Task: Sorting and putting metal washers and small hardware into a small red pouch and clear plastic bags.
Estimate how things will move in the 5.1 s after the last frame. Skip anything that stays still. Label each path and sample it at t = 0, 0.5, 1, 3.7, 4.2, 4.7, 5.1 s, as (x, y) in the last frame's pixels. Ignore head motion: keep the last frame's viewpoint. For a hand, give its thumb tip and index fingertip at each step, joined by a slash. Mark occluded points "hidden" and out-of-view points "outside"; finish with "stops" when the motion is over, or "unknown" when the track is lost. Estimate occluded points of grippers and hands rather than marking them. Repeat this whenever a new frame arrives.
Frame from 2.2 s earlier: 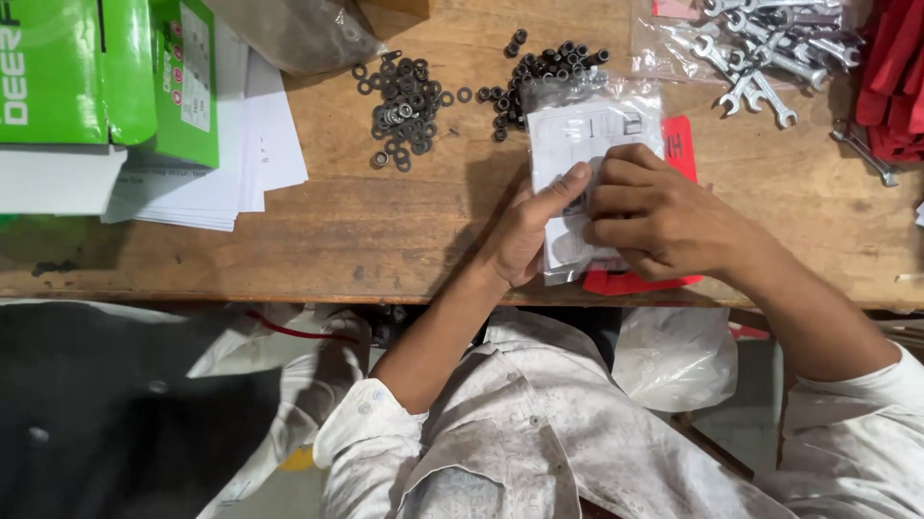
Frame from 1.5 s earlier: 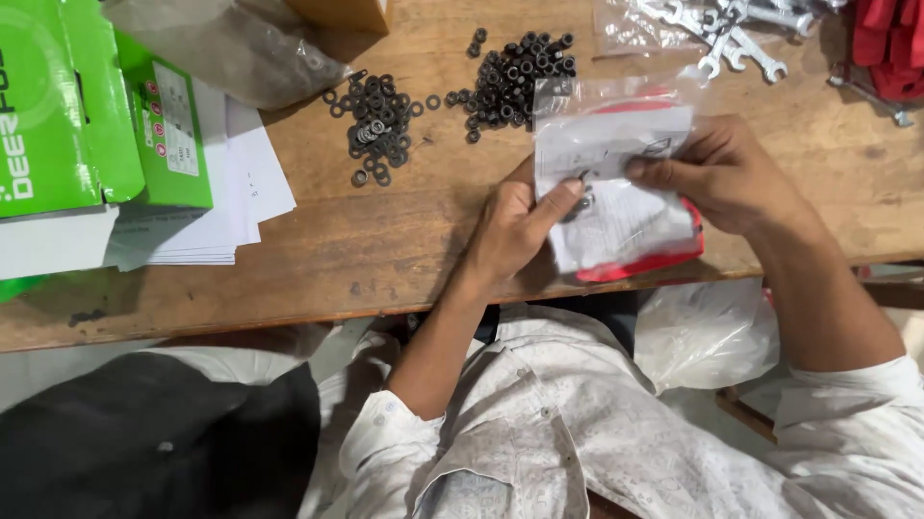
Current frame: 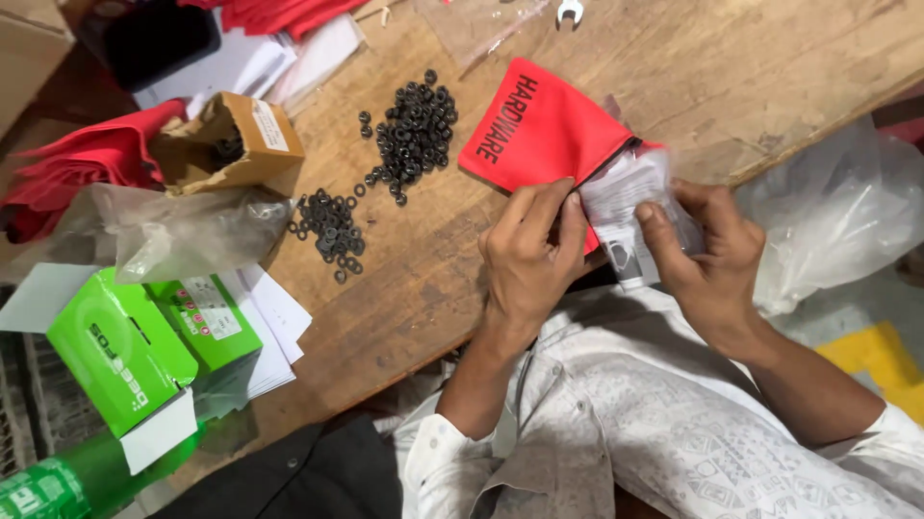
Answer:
red HARDWARE zip pouch: (549, 141) (524, 135) (543, 167) outside hidden hidden hidden
left hand: (572, 197)/(568, 179) (577, 212)/(577, 187) (594, 235)/(599, 204) (495, 246)/(487, 226) (525, 245)/(511, 235) (551, 242)/(542, 225) (534, 221)/(528, 212)
right hand: (645, 212)/(675, 196) (587, 211)/(585, 188) (605, 203)/(628, 166) (644, 25)/outside unknown

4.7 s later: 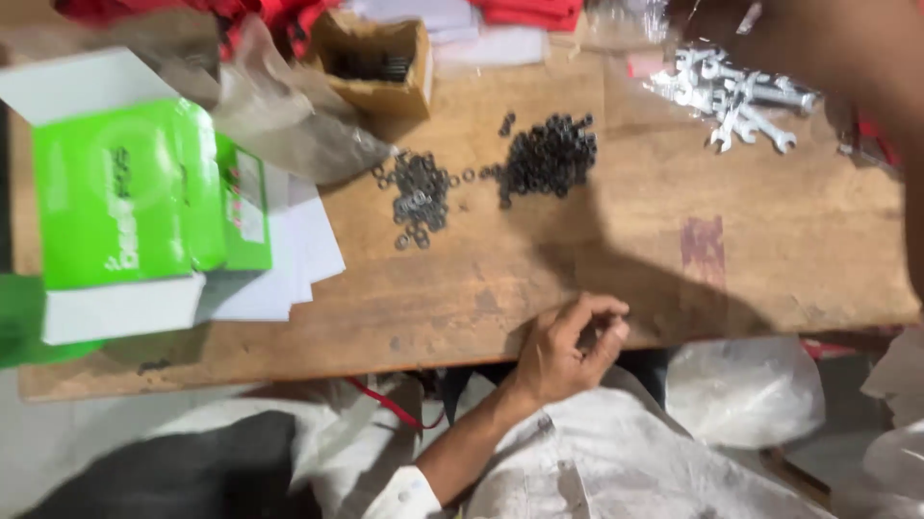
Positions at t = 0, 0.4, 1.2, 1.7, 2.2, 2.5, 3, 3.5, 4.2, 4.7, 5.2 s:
red HARDWARE zip pouch: hidden hidden hidden hidden (621, 190) (610, 200) (620, 205) (614, 210) (609, 196) (610, 210) (626, 205)
small silver wrench: hidden hidden hidden hidden (712, 94) (712, 94) (739, 137) (740, 190) (640, 246) hidden hidden
left hand: (619, 327)/(616, 309) (611, 302)/(607, 291) (597, 292)/(594, 281) (606, 305)/(608, 294) (604, 279)/(606, 264) (624, 270)/(619, 243) (622, 264)/(614, 253) (622, 262)/(614, 249) (631, 258)/(626, 246) (645, 284)/(642, 266) (640, 279)/(657, 255)
right hand: (715, 27)/(703, 24) (612, 175)/(607, 146) (704, 11)/outside (660, 1)/outside (676, 257)/(666, 244) (727, 158)/(727, 144) (743, 173)/(777, 166) (745, 225)/(760, 223) (657, 294)/(673, 237) (657, 283)/(665, 251) (672, 275)/(695, 242)

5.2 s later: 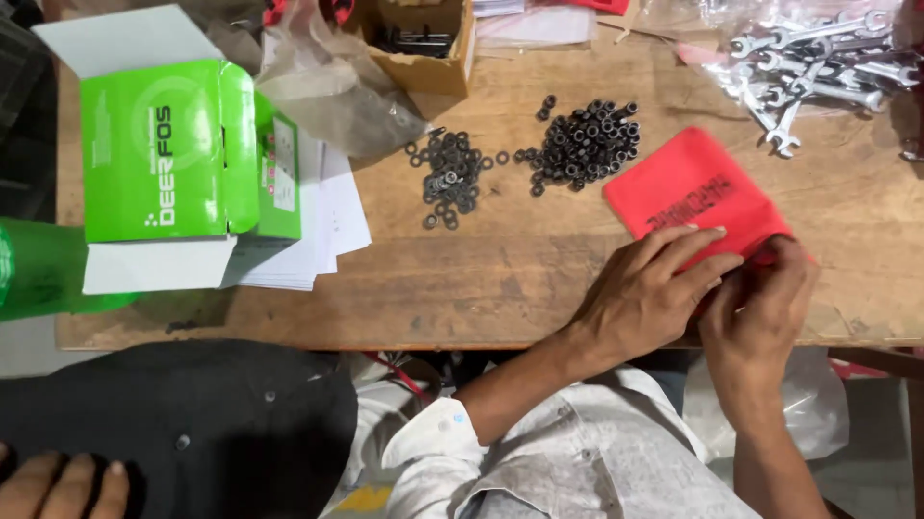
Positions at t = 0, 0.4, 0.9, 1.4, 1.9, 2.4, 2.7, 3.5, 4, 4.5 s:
red HARDWARE zip pouch: (696, 202) (746, 194) (735, 189) (730, 192) (720, 200) stops
left hand: (704, 285)/(728, 259) (683, 265)/(706, 235) (650, 258)/(653, 228) (650, 260)/(651, 230) (544, 267)/(539, 233) (528, 263)/(527, 229) (529, 259)/(535, 227) (512, 245)/(563, 221) (499, 246)/(546, 214) (499, 247)/(547, 217)
right hand: (736, 280)/(770, 246) (745, 267)/(763, 242) (738, 264)/(771, 239) (725, 277)/(754, 250) (614, 211)/(607, 167) (612, 218)/(604, 202) (640, 214)/(629, 202) (586, 236)/(568, 224) (617, 205)/(614, 197) (606, 225)/(601, 204)

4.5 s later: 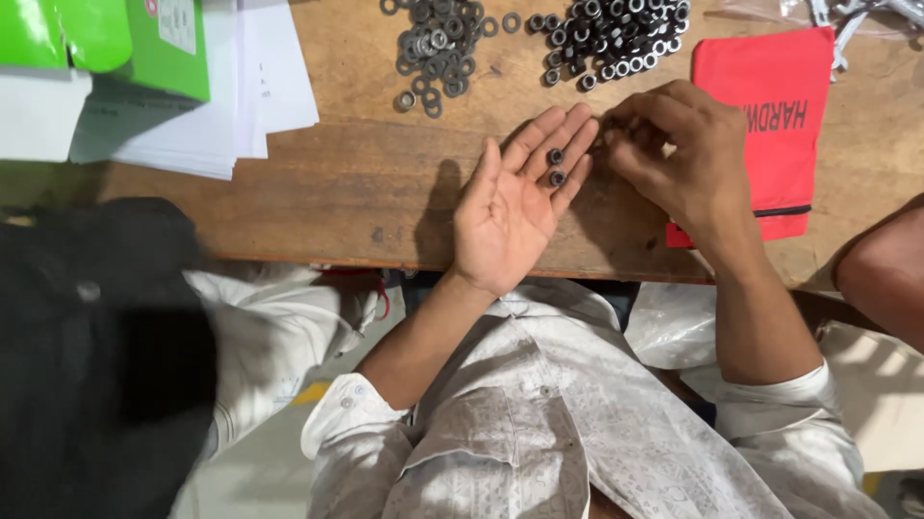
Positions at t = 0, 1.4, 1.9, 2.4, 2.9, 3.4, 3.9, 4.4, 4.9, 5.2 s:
handful of black nuts: (556, 167) (569, 160) (562, 165) (566, 166) (563, 167) (568, 166) (563, 164) (554, 152) (554, 148) (566, 126)
left hand: (488, 136)/(561, 108) (496, 131)/(570, 97) (485, 138)/(558, 101) (492, 135)/(567, 112) (494, 135)/(565, 108) (499, 136)/(566, 109) (489, 132)/(563, 100) (486, 132)/(558, 98) (480, 128)/(558, 90) (490, 108)/(571, 61)
right hand: (619, 135)/(622, 106) (654, 70)/(667, 27) (645, 109)/(644, 92) (586, 138)/(586, 112) (590, 131)/(579, 108) (589, 125)/(580, 103) (572, 151)/(560, 122) (654, 71)/(649, 36) (644, 80)/(650, 56) (618, 70)/(641, 37)

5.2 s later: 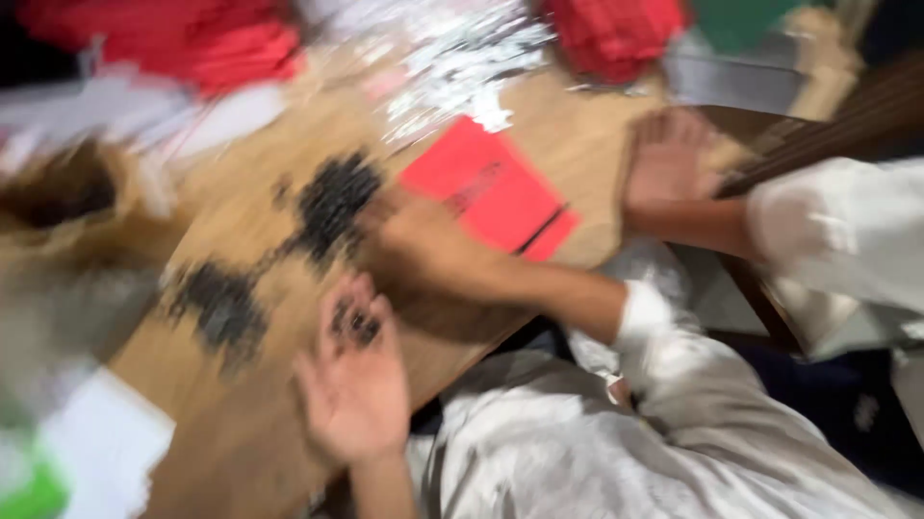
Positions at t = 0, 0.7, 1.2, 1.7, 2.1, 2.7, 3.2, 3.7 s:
handful of black nuts: (355, 323) (359, 308) (362, 315) (358, 340) (367, 356) (359, 355) (361, 350) (361, 343)
left hand: (290, 355)/(334, 286) (297, 338)/(333, 279) (305, 343)/(338, 283) (292, 370)/(330, 308) (308, 383)/(349, 327) (303, 380)/(337, 324) (310, 379)/(341, 323) (307, 374)/(341, 318)
right hand: (377, 262)/(376, 238) (377, 247)/(369, 223) (370, 262)/(363, 236) (367, 274)/(357, 254) (377, 309)/(368, 295) (374, 337)/(352, 323) (440, 264)/(383, 232) (411, 362)/(398, 324)

